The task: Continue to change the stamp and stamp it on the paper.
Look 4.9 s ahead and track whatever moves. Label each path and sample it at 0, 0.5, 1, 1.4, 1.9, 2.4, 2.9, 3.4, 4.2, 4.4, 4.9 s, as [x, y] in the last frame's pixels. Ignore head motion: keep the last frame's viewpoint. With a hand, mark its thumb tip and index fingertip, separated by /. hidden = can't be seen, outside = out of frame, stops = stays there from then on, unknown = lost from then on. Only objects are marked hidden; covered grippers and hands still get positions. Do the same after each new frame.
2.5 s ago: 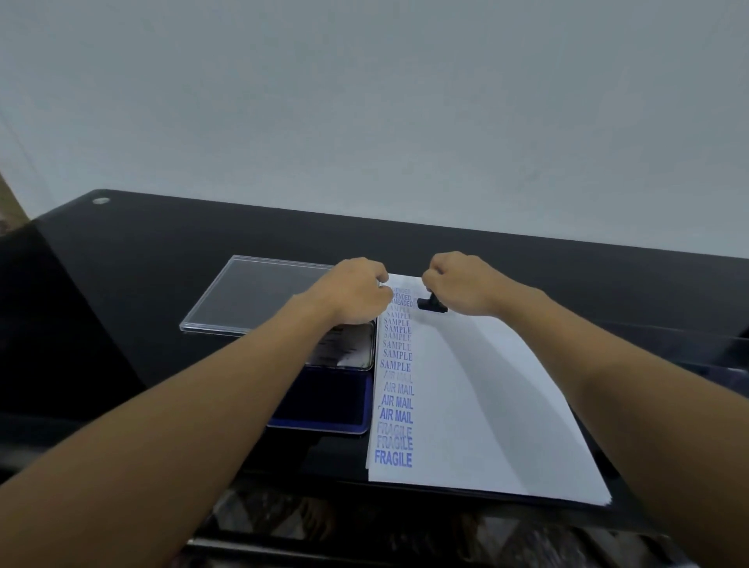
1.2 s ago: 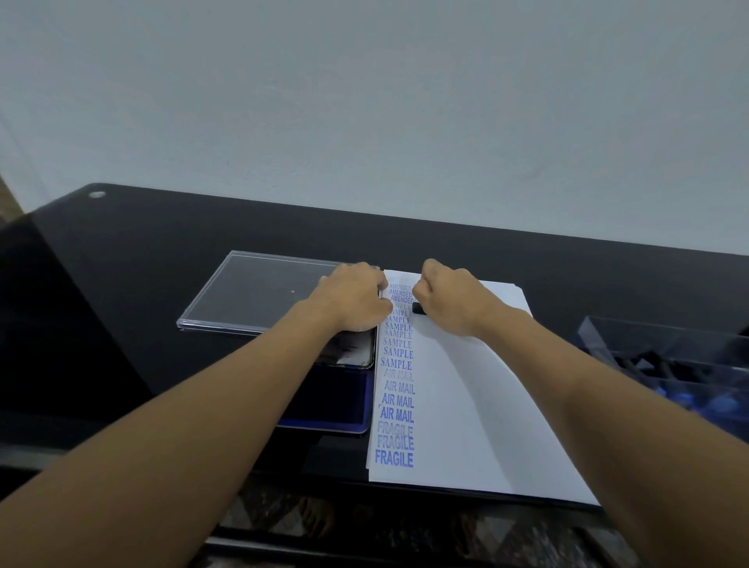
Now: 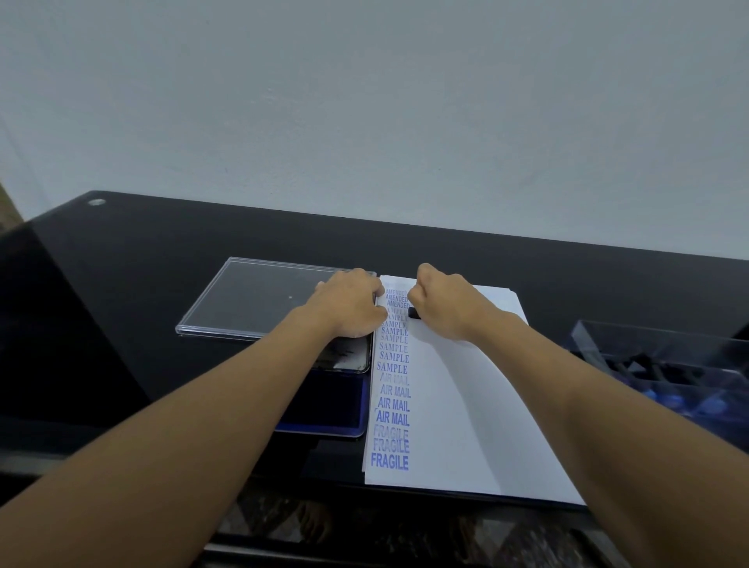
black rubber stamp with blue-topped handle: [414, 312] [414, 311] [412, 313] [413, 312] [413, 312] [444, 281] [440, 289] [342, 357] hidden hidden hidden
left hand: [377, 310]/[377, 305] [378, 307]/[382, 295] [379, 307]/[382, 294] [376, 309]/[374, 305] [379, 307]/[382, 291] [351, 273]/[353, 253] [298, 291]/[302, 265] [255, 359]/[262, 326] [251, 371]/[256, 333] stops
right hand: [417, 288]/[426, 297] [420, 288]/[428, 296] [415, 292]/[427, 299] [420, 288]/[428, 296] [418, 289]/[426, 296] [443, 261]/[443, 272] [442, 271]/[453, 280] [343, 328]/[355, 338] [320, 355]/[335, 358] stops

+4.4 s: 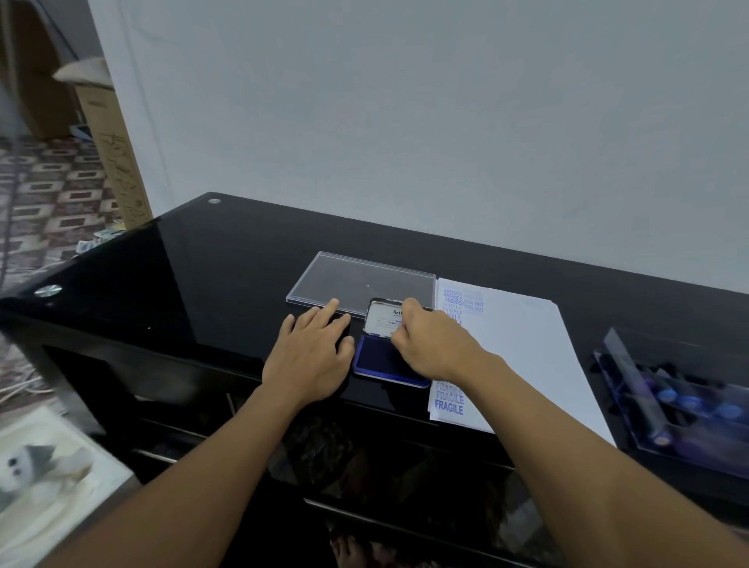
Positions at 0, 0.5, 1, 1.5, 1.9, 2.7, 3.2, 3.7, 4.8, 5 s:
left hand: [347, 333]/[347, 311] [347, 334]/[347, 312] [348, 334]/[347, 311] [348, 334]/[347, 311] [348, 334]/[347, 311] [348, 334]/[347, 311] [349, 333]/[348, 310] [351, 323]/[352, 300] [435, 273]/[435, 257] [446, 277]/[448, 274]
right hand: [402, 324]/[410, 329] [399, 325]/[408, 330] [401, 323]/[411, 329] [400, 324]/[408, 329] [400, 324]/[409, 330] [400, 325]/[410, 330] [399, 323]/[409, 328] [400, 318]/[409, 323] [511, 290]/[518, 301] [512, 282]/[516, 291]

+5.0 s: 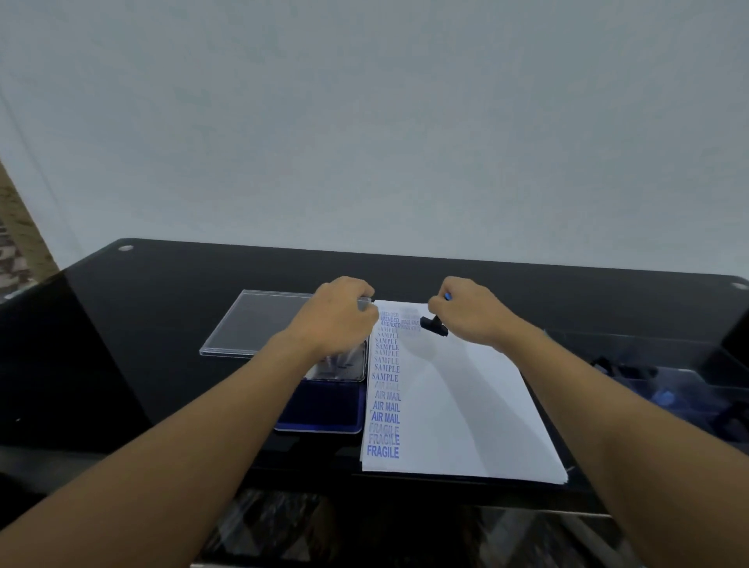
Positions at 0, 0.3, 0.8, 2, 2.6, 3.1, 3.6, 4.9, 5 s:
black rubber stamp with blue-topped handle: [435, 322] [425, 327] [413, 333] [406, 337] stops
left hand: [369, 304]/[373, 300] [378, 312]/[377, 295] [377, 318]/[378, 301] [371, 330]/[360, 337] [372, 330]/[361, 336] [373, 329]/[365, 336] [371, 330]/[364, 335] [370, 332]/[363, 338] [372, 329]/[368, 327]
right hand: [437, 300]/[443, 309] [421, 302]/[429, 316] [407, 312]/[416, 317] stops

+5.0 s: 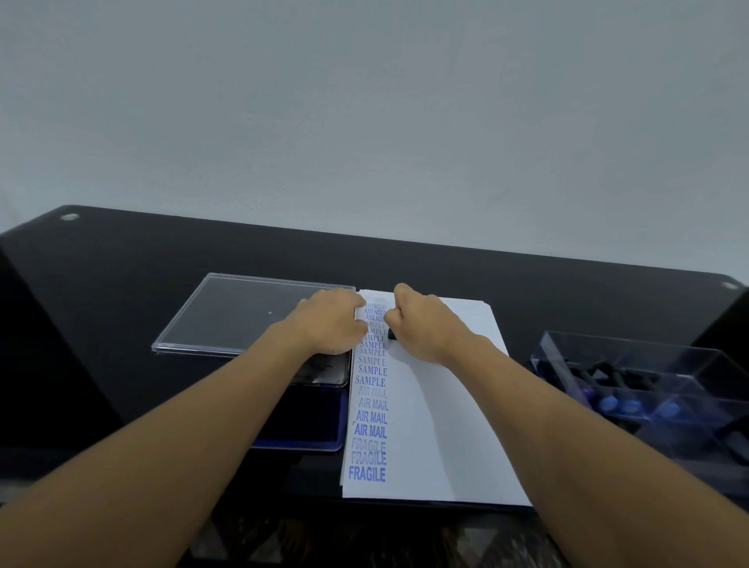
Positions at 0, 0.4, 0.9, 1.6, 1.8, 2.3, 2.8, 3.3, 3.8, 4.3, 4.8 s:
black rubber stamp with blue-topped handle: [392, 334] [394, 333] [439, 285] [367, 346] [332, 376] hidden hidden hidden hidden hidden hidden
left hand: [357, 323]/[351, 320] [348, 292]/[349, 268] [306, 293]/[309, 267] [247, 348]/[250, 318] [237, 374]/[240, 342] [226, 386]/[240, 361] stops
right hand: [395, 310]/[405, 315] [395, 311]/[404, 316] [446, 263]/[451, 273] [368, 327]/[379, 328] [325, 363]/[333, 365] [311, 398]/[320, 397] [302, 372]/[317, 381] [304, 375]/[318, 380] [305, 375]/[316, 380] [301, 376]/[312, 380] [307, 377]/[318, 385]

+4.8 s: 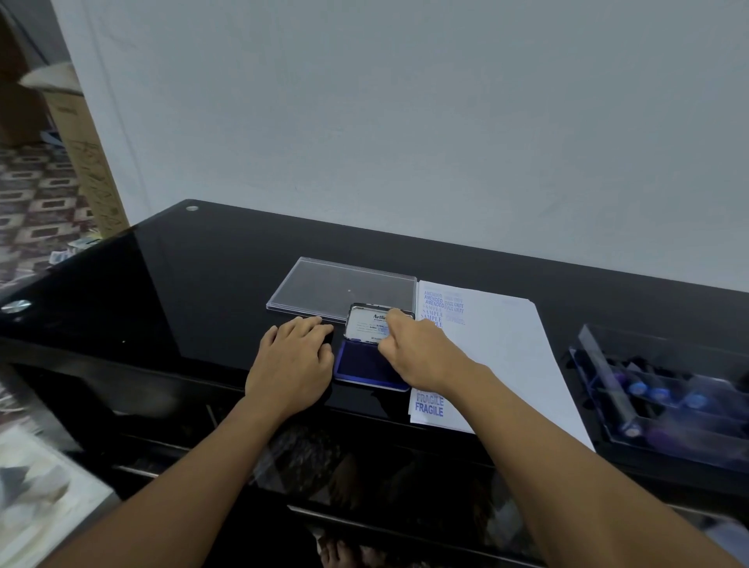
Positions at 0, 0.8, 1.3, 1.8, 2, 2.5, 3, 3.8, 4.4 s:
black rubber stamp with blue-topped handle: hidden hidden hidden hidden hidden hidden hidden [431, 320] [477, 299]
left hand: [323, 340]/[329, 320] [325, 340]/[329, 319] [323, 341]/[329, 319] [325, 340]/[330, 318] [324, 341]/[330, 319] [324, 340]/[330, 319] [323, 340]/[329, 325] [385, 287]/[390, 278] [426, 289]/[427, 281]
right hand: [386, 334]/[394, 340] [384, 341]/[390, 344] [389, 341]/[397, 346] [386, 340]/[394, 344] [392, 340]/[400, 346] [384, 339]/[391, 344] [381, 339]/[387, 342] [429, 302]/[437, 308] [472, 276]/[484, 294]

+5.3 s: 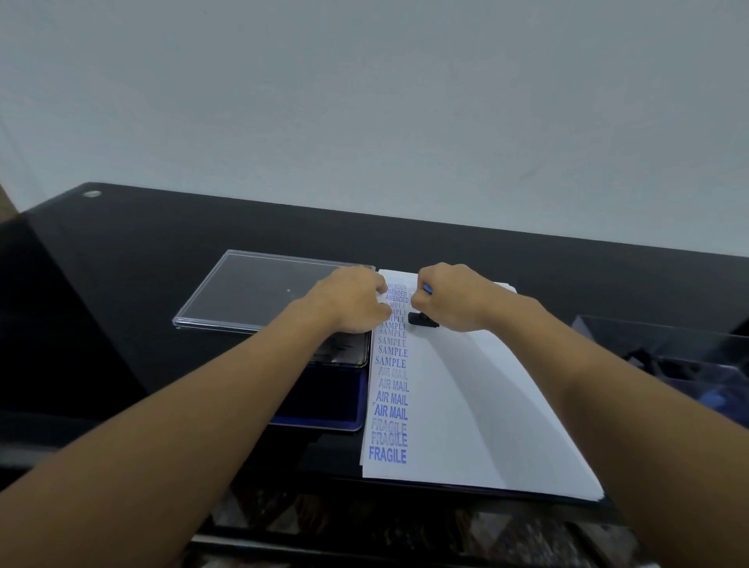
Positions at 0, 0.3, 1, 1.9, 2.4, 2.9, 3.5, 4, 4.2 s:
black rubber stamp with blue-topped handle: [423, 315] [415, 322] [412, 324] stops

